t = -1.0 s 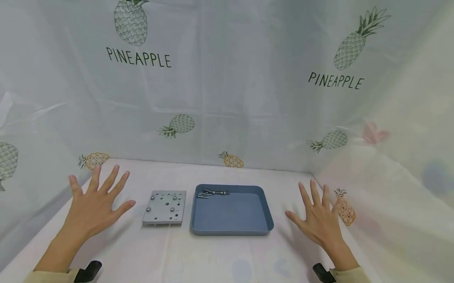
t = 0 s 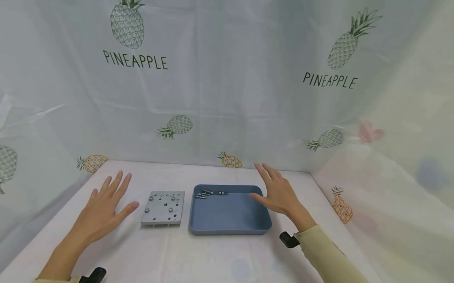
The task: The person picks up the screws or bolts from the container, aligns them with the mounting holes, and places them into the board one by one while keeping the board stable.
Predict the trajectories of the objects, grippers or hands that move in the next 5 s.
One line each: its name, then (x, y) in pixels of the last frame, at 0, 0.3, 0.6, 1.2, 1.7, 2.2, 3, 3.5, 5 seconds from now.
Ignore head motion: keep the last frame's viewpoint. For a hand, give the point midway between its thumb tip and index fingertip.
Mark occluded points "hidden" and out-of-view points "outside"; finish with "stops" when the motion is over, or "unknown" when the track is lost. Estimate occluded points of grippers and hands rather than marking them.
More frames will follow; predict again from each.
silver bolt: (223, 193) (223, 193) (223, 193) (223, 193) (223, 193) (224, 193) (225, 199) (221, 195) (182, 187)
left hand: (130, 191) (135, 196) (138, 198) (141, 204) (146, 211) (147, 214) stops
right hand: (255, 181) (245, 182) (235, 186) (228, 194) (226, 198) (225, 200) (226, 204) (223, 200) (181, 188)

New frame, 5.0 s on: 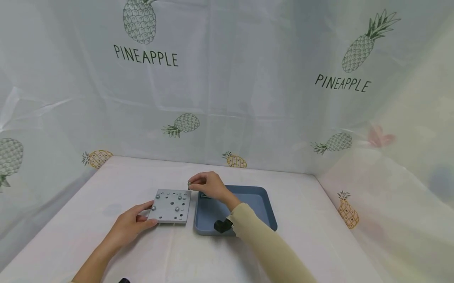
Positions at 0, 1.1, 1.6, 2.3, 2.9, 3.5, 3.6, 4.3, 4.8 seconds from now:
silver bolt: (189, 186) (165, 192) stops
right hand: (187, 187) (164, 191) (161, 192) (160, 193) (162, 192) (191, 186) (198, 186) (226, 199) (226, 202)

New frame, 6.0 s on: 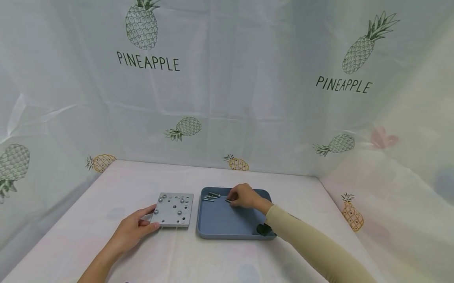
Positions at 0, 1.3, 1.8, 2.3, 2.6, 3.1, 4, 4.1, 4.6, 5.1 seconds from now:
silver screw: (228, 201) (220, 197) (204, 194) (186, 192) (180, 192) (176, 193) (175, 195) stops
right hand: (231, 204) (221, 199) (204, 196) (186, 193) (179, 192) (175, 194) (174, 197) (174, 197) (174, 199) (183, 194)

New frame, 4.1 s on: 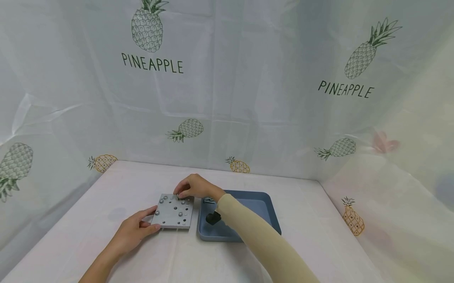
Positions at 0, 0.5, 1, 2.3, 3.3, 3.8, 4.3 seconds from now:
right hand: (175, 198) (175, 200) (185, 195) (222, 203) (225, 206) stops

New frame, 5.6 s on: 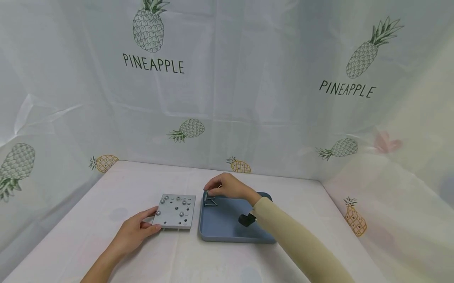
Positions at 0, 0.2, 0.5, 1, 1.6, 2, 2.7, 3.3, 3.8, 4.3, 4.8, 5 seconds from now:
long silver bolt: (205, 196) (201, 194) (195, 193) (190, 194) (190, 195) stops
right hand: (206, 194) (201, 193) (195, 191) (189, 192) (188, 194) (188, 196) (188, 200) (200, 194) (215, 200) (214, 205) (219, 209) (220, 210)

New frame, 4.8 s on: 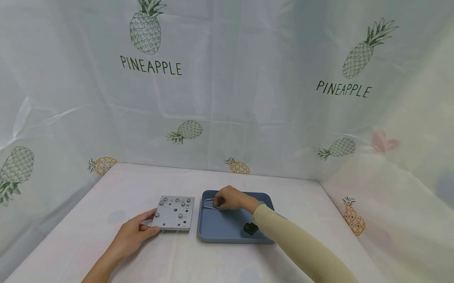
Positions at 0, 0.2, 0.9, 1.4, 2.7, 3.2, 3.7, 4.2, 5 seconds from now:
thin silver screw: (216, 206) (217, 207) (215, 203) (211, 202) (190, 205) (186, 206) stops
right hand: (217, 210) (219, 211) (218, 206) (212, 204) (189, 207) (186, 209) (184, 211) (185, 213) (189, 210)

